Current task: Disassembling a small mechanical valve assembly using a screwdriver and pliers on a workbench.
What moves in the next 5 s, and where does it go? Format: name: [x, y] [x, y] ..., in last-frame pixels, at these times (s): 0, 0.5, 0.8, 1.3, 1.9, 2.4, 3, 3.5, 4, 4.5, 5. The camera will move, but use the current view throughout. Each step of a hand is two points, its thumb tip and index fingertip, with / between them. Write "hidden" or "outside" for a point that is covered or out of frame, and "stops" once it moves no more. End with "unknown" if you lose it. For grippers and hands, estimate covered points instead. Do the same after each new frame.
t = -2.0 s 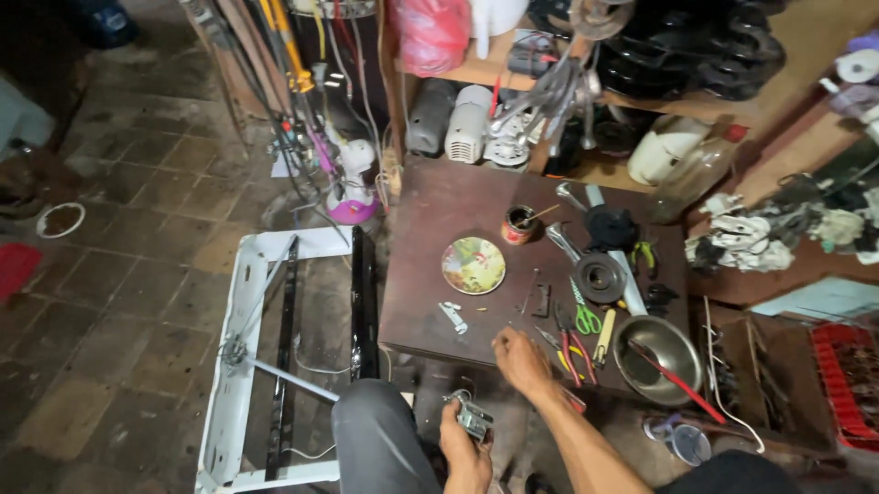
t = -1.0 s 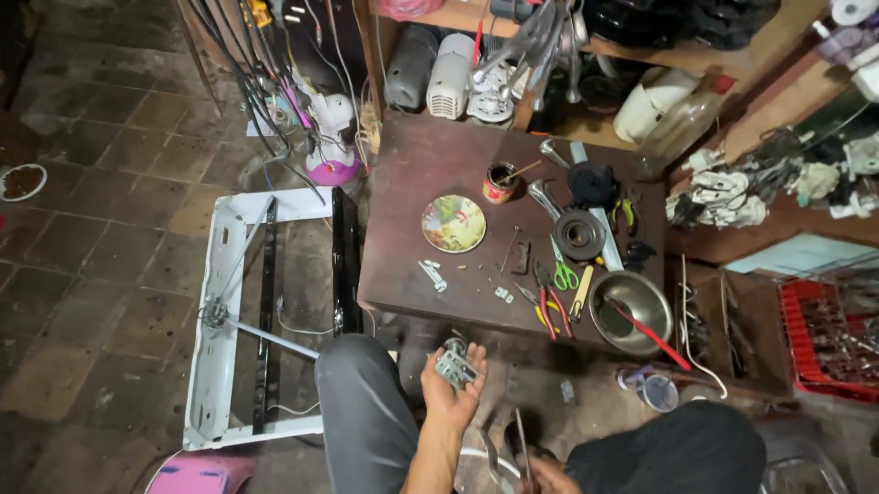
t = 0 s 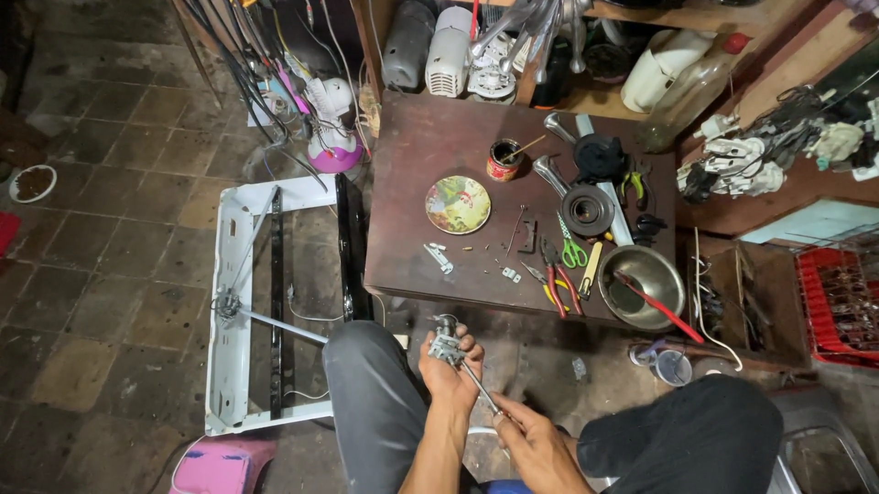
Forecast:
gray metal valve body: [445, 343] [447, 340] [441, 340] [433, 339] [467, 313] [477, 281] stops
red-handled screwdriver: [496, 410] [499, 415] [493, 412] [478, 392] [532, 344] [556, 290] [551, 278] [553, 272] stops
rectangular metal valve cover: [446, 351] [450, 348] [445, 348] [438, 346] [477, 320] [486, 285] stops
left hand: [434, 333]/[452, 329] [433, 329]/[454, 324] [426, 330]/[445, 334] [417, 330]/[440, 336] [450, 309]/[468, 302] [462, 281]/[481, 274] [460, 281]/[480, 271] [460, 280]/[477, 276] stops
right hand: [498, 415]/[494, 391] [499, 410]/[490, 396] [489, 396]/[484, 407] [480, 394]/[468, 388] [543, 358]/[533, 342] [527, 294]/[523, 290] [507, 283]/[505, 275] [501, 291]/[501, 266] [503, 278]/[498, 266] stops

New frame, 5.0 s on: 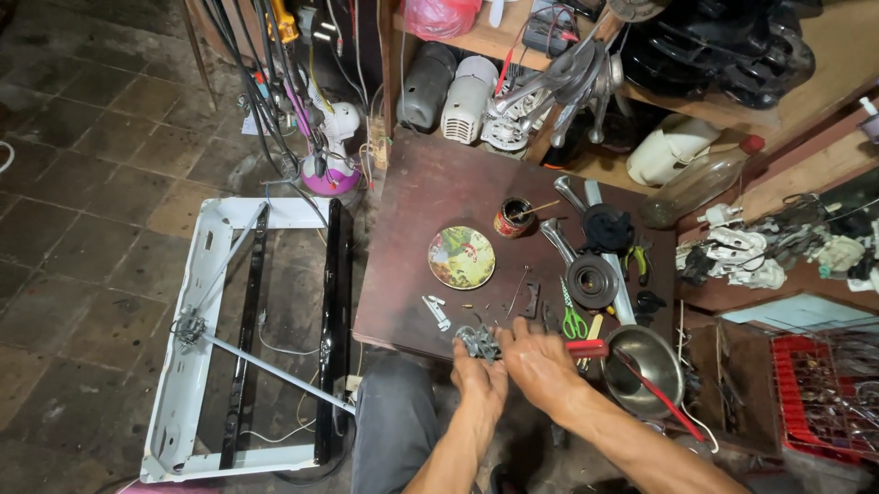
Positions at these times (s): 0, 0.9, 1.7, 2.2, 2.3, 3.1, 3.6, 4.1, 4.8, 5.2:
gray metal valve body: [477, 342] [472, 338] [470, 332] [464, 329] [461, 329] [449, 331] [446, 329] [452, 331] stops
red-handled screwdriver: [566, 349] [576, 353] [533, 364] [534, 366] [531, 362] [529, 348] [538, 294] [563, 295] stops
rectangular metal valve cover: [488, 344] [484, 339] [489, 328] [485, 325] [484, 325] [471, 328] [468, 325] [474, 324] [474, 325] [479, 319]
left hand: [456, 340]/[473, 337] [452, 339]/[474, 327] [453, 333]/[475, 325] [449, 331]/[474, 321] [447, 331]/[473, 320] [434, 334]/[451, 320] [430, 333]/[447, 317] [435, 331]/[452, 317] [441, 326]/[461, 309] [444, 323]/[467, 306]
right hand: [514, 351]/[508, 333] [537, 370]/[513, 348] [501, 344]/[505, 334] [497, 335]/[499, 331] [506, 334]/[499, 329] [506, 330]/[507, 324] [526, 295]/[528, 289] [503, 299]/[502, 288] [489, 326]/[482, 314] [494, 320]/[493, 327]

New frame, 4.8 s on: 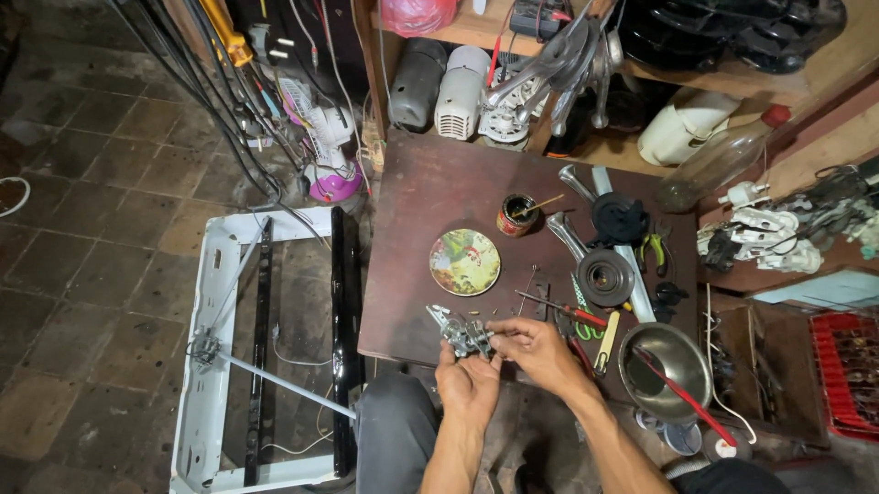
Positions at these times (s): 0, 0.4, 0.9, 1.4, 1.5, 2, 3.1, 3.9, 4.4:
rectangular metal valve cover: [479, 336] [483, 333] [493, 328] [498, 326] [495, 329] [498, 330] [517, 299] [502, 302] [514, 302]
thin metal rod: [526, 292] [526, 292] [526, 292] [526, 292] [526, 292] [526, 292] hidden hidden [486, 350]
left hand: [446, 340]/[465, 320] [447, 337]/[470, 317] [443, 340]/[469, 327] [446, 342]/[478, 326] [443, 342]/[468, 325] [450, 340]/[467, 332] [425, 348]/[446, 333] [425, 347]/[450, 331] [442, 342]/[481, 323]
right hand: [492, 342]/[485, 328] [497, 335]/[497, 342] [508, 336]/[506, 333] [509, 333]/[509, 331] [507, 336]/[506, 334] [509, 336]/[494, 317] [527, 309]/[520, 296] [510, 307]/[509, 306] [474, 352]/[469, 344]

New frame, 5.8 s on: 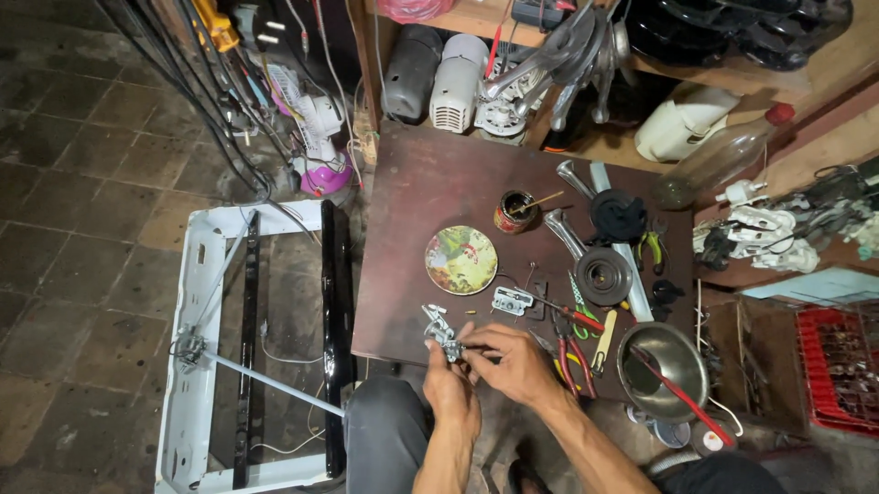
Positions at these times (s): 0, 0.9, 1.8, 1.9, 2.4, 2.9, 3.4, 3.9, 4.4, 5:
gray metal valve body: [446, 346] [443, 345] [432, 343] [430, 344] [457, 364] [474, 389] [473, 383] [486, 383] [503, 396] [513, 402]
yellow-handled needle-nose pliers: [556, 361] [556, 361] [556, 361] [556, 361] [556, 361] [568, 377] [586, 389] [580, 443] outside outside
thin metal rod: [478, 349] [470, 344] [502, 274] [507, 276] [535, 283] stops
left hand: [429, 342]/[466, 327] [424, 347]/[460, 328] [413, 351]/[433, 329] [412, 351]/[436, 329] [436, 366]/[458, 364] [452, 385]/[479, 390] [454, 385]/[479, 382] [467, 382]/[494, 385] [483, 387]/[505, 394] [495, 393]/[525, 410]
right hand: [467, 354]/[460, 342] [475, 352]/[470, 336] [496, 279]/[490, 265] [523, 310]/[526, 294] [570, 385]/[567, 352] [557, 380]/[568, 367] [558, 371]/[575, 361] [571, 406]/[546, 386] [561, 465]/[534, 456] [536, 484]/[521, 493]

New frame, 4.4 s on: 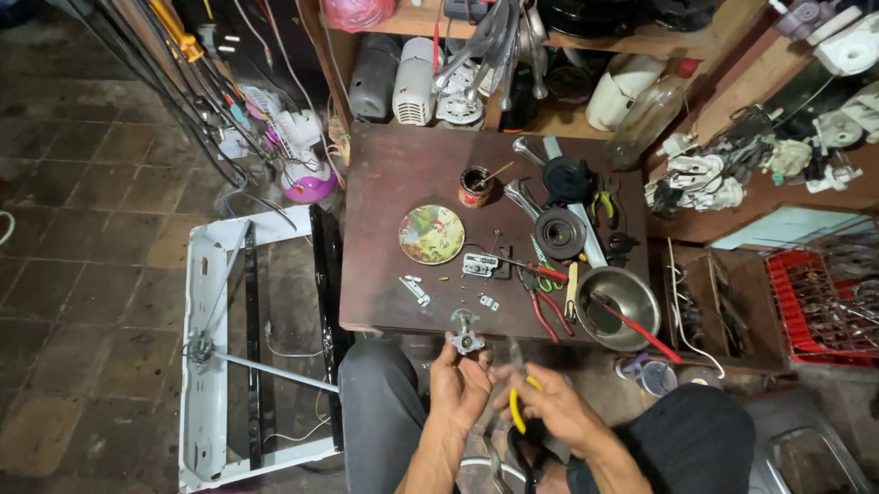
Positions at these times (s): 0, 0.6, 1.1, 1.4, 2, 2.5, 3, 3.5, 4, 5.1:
yellow-handled needle-nose pliers: [518, 388] [501, 395] [499, 392] [498, 390] [498, 389] [516, 361] [515, 347] [516, 352] [521, 349] [600, 306]
left hand: [450, 332]/[468, 333] [460, 334]/[485, 343] [461, 333]/[488, 342] [459, 334]/[483, 341] [457, 332]/[481, 340] [463, 332]/[485, 341] [467, 334]/[478, 342] [465, 334]/[476, 333] [460, 333]/[483, 334] [446, 330]/[457, 326]
right hand: [513, 378]/[492, 378] [488, 391]/[481, 406] [489, 386]/[480, 402] [485, 387]/[485, 400] [491, 390]/[479, 391] [499, 361]/[513, 375] [497, 345]/[507, 370] [500, 351]/[501, 353] [503, 349]/[501, 350] [604, 320]/[601, 301]

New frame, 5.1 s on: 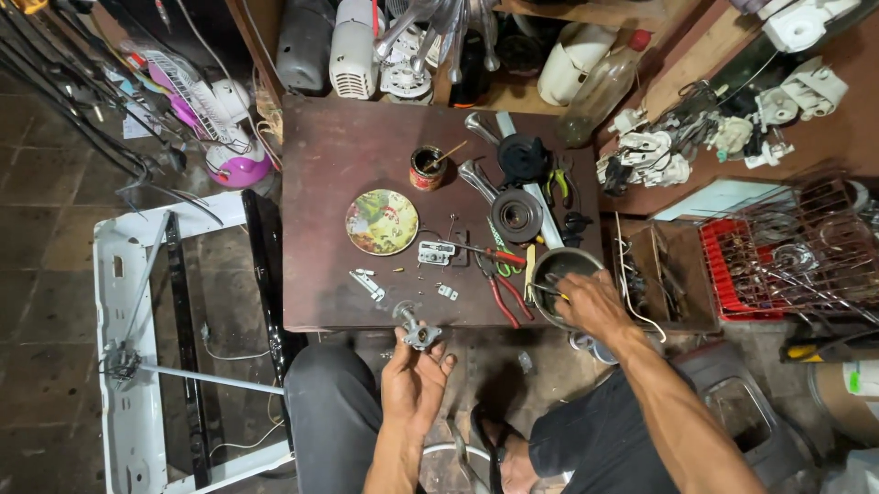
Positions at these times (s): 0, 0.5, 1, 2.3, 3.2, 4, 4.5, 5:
gray metal valve body: [418, 331] [413, 331] [432, 335] [442, 347] [422, 335] [424, 344] [465, 359] [453, 354]
yellow-handled needle-nose pliers: [558, 294] [564, 290] [497, 385] [491, 383] [521, 395] [520, 368] [532, 366] [525, 364]
small brass valve plug: hidden hidden hidden hidden [470, 356] [473, 335] [489, 333] [481, 332]
left hand: [401, 331]/[413, 327] [399, 333]/[405, 330] [418, 333]/[440, 325] [430, 336]/[442, 349] [429, 348]/[437, 325] [407, 334]/[434, 324] [455, 351]/[481, 346] [442, 341]/[468, 342]
right hand: [561, 305]/[558, 285] [573, 299]/[563, 289] [493, 388]/[474, 382] [477, 371]/[487, 401] [512, 386]/[518, 416] [510, 361]/[519, 390] [522, 358]/[531, 386] [509, 353]/[524, 380]

